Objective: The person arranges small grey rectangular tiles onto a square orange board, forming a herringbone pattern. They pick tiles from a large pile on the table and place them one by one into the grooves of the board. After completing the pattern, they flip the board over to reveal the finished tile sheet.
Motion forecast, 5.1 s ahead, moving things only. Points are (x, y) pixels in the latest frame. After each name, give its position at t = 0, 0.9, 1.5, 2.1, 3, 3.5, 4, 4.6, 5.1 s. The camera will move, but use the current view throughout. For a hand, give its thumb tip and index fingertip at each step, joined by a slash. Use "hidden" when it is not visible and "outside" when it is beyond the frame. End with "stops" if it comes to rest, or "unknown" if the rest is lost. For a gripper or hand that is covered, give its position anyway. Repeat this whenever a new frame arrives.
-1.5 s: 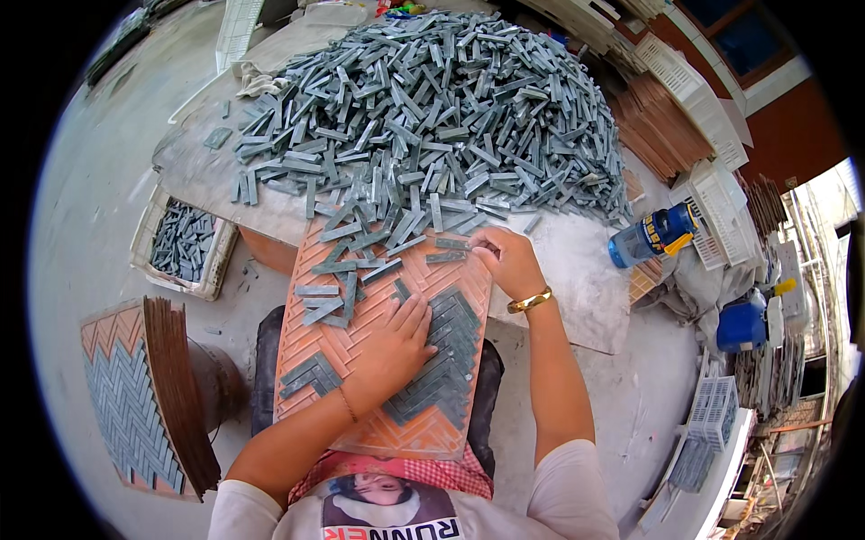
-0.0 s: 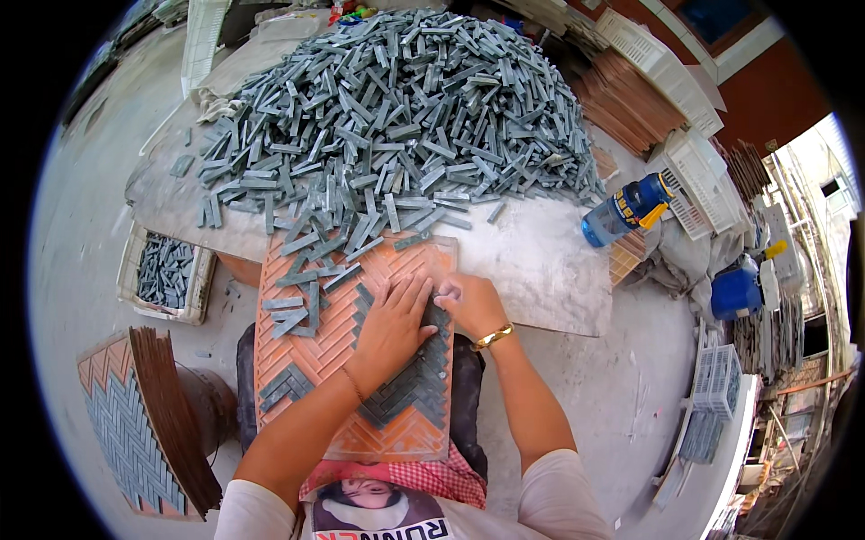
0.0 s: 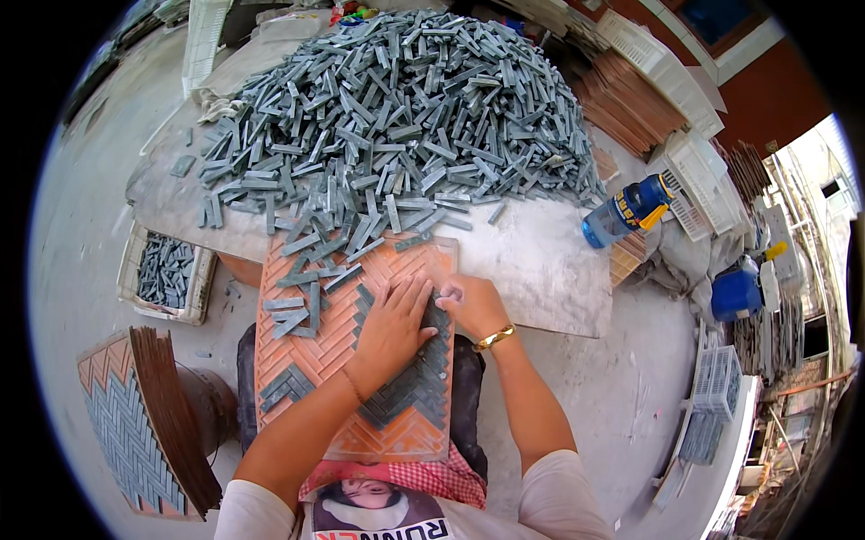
grey rectangular tile: (412, 242) (449, 272) (434, 279) (458, 297) hidden hidden hidden hidden hidden
grey rectangular tile: hidden hidden hidden hidden hidden hidden (417, 224) (334, 320) hidden
left hand: (434, 331)/(427, 284) (444, 333)/(440, 283) (432, 326)/(424, 281) (426, 320)/(433, 282) (420, 302)/(418, 262) (454, 336)/(445, 289) (436, 363)/(430, 318) (326, 316)/(356, 314) (138, 267)/(168, 259)
right hand: (440, 301)/(446, 292) (456, 288)/(461, 278) (445, 290)/(446, 279) (455, 303)/(455, 291) (451, 285)/(456, 277) (430, 252)/(433, 246) (415, 237)/(417, 223) (361, 344)/(357, 326) (425, 331)/(423, 325)

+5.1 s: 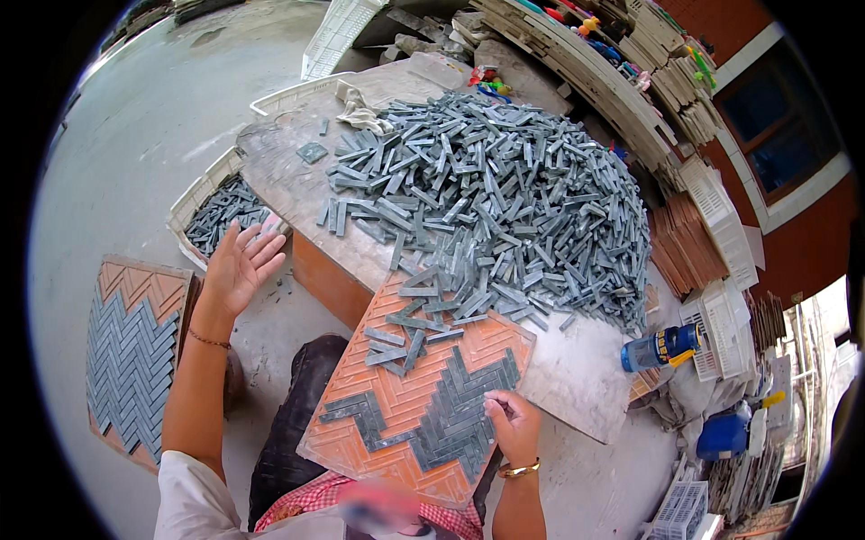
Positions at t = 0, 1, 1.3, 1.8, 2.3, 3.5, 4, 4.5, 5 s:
grey rectangular tile: hidden (496, 340) (486, 344) (484, 350) (485, 350) (481, 352) (485, 348) (485, 348) hidden
left hand: (236, 224)/(264, 232) (331, 353)/(343, 354) (328, 353)/(340, 354) (329, 356)/(341, 355) (327, 356)/(338, 356) (426, 407)/(430, 400) (461, 367)/(465, 365) (458, 364)/(467, 357) (401, 344)/(405, 319)
right hand: (489, 400)/(488, 394) (498, 348)/(502, 337) (499, 347)/(498, 337) (493, 353)/(490, 343) (496, 353)/(493, 344) (492, 352)/(491, 344) (518, 352)/(516, 343) (492, 348)/(500, 341) (435, 334)/(438, 315)

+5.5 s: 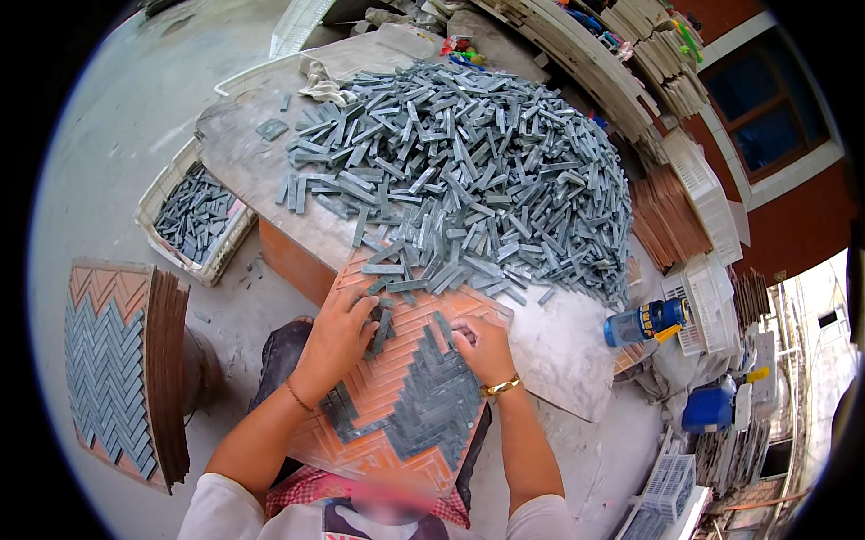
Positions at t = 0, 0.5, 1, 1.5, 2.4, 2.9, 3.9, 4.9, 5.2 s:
grey rectangular tile: (404, 286) (404, 286) (403, 286) (387, 390) (376, 413) (372, 415) hidden hidden hidden
left hand: (371, 326)/(375, 301) (371, 325)/(375, 302) (385, 336)/(379, 313) (336, 345)/(328, 326) (363, 431)/(359, 418) (350, 427)/(350, 415) (359, 429)/(359, 420) (350, 461)/(353, 421) (348, 446)/(350, 406)
right hand: (454, 335)/(453, 324) (438, 330)/(441, 316) (418, 292)/(417, 278) (404, 396)/(401, 382) (390, 422)/(385, 403) (395, 413)/(393, 404) (404, 407)/(404, 398) (400, 390)/(395, 375) (405, 392)/(401, 379)

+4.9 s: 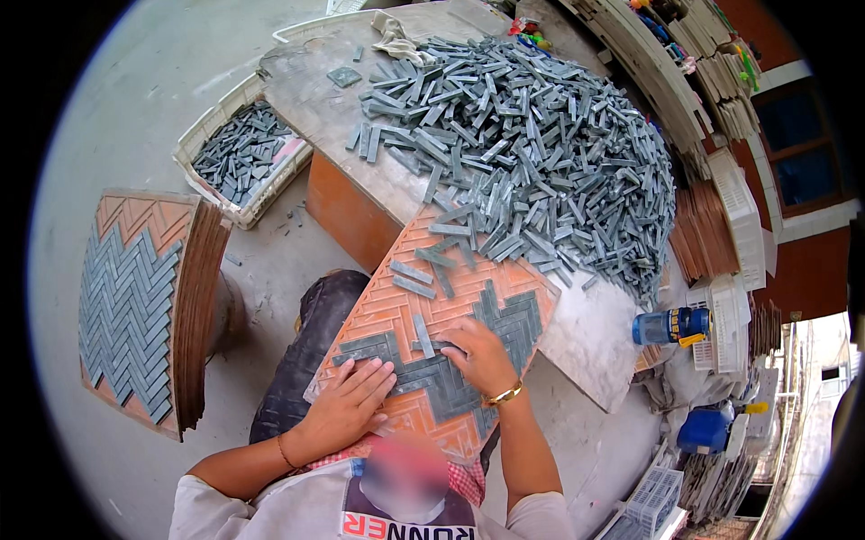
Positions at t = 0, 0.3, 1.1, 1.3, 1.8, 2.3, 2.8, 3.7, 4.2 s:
grey rectangular tile: (423, 336) (423, 336) (419, 335) (426, 325) (401, 332) (403, 334) (401, 333) hidden hidden
grey rectangular tile: (414, 288) (414, 288) (414, 288) (414, 288) (414, 288) (414, 288) (414, 288) (407, 322) (408, 318)
left hand: (381, 420)/(393, 378) (383, 403)/(394, 362) (381, 397)/(395, 361) (375, 388)/(389, 352) (373, 385)/(381, 353) (375, 389)/(384, 359) (399, 394)/(406, 355) (395, 388)/(404, 353) (405, 379)/(416, 340)
right hand: (444, 352)/(443, 337) (449, 355)/(448, 341) (418, 346)/(431, 328) (423, 344)/(431, 327) (409, 338)/(410, 319) (404, 343)/(402, 316) (431, 300)/(436, 286) (418, 335)/(422, 322) (420, 284)/(423, 270)

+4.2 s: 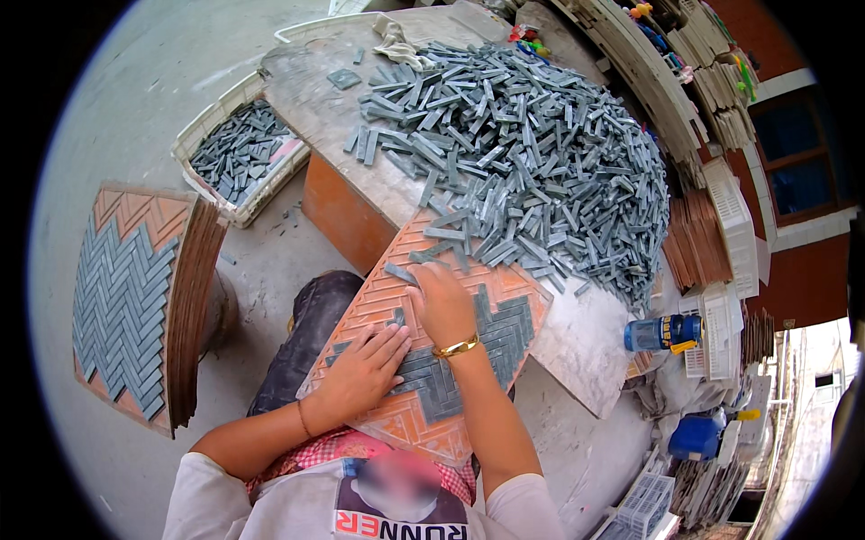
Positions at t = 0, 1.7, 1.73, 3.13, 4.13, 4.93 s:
grey rectangular tile: (401, 274) (425, 260) (429, 263) (430, 334) hidden hidden
left hand: (397, 381)/(408, 342) (271, 184)/(268, 146) (280, 202)/(279, 164) (391, 369)/(405, 321) (369, 401)/(386, 359) (373, 409)/(389, 372)
right hand: (413, 287)/(416, 273) (434, 275)/(440, 258) (435, 277)/(440, 261) (444, 337)/(442, 323) (414, 375)/(424, 367) (413, 375)/(428, 363)

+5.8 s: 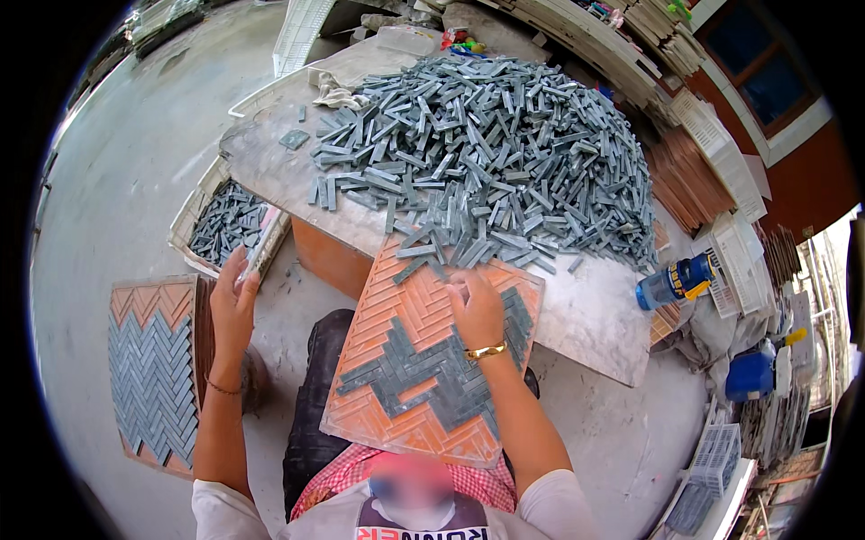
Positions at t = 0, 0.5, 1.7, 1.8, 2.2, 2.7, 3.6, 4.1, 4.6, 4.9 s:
grey rectangular tile: (409, 270) (409, 270) (409, 270) (409, 270) (380, 321) (368, 362) (370, 359) (370, 359) (370, 359) hidden
grey rectangular tile: hidden (412, 275) (412, 275) (412, 275) (412, 275) (412, 275) (369, 349) stops
left hand: (252, 273)/(240, 248) (381, 416)/(391, 391) (418, 413)/(420, 402) (419, 414)/(420, 404) (363, 404)/(363, 390) (358, 374)/(357, 359) (361, 395)/(359, 367) (354, 387)/(354, 364) (356, 369)/(355, 349) (363, 362)/(360, 352)
right hand: (452, 288)/(458, 281) (449, 381)/(444, 373) (425, 319)/(428, 314) (418, 315)/(421, 308) (394, 327)/(396, 314) (388, 359)/(379, 350) (388, 351)/(381, 339) (388, 341)/(383, 335) (402, 315)/(397, 308) (417, 300)/(415, 293)

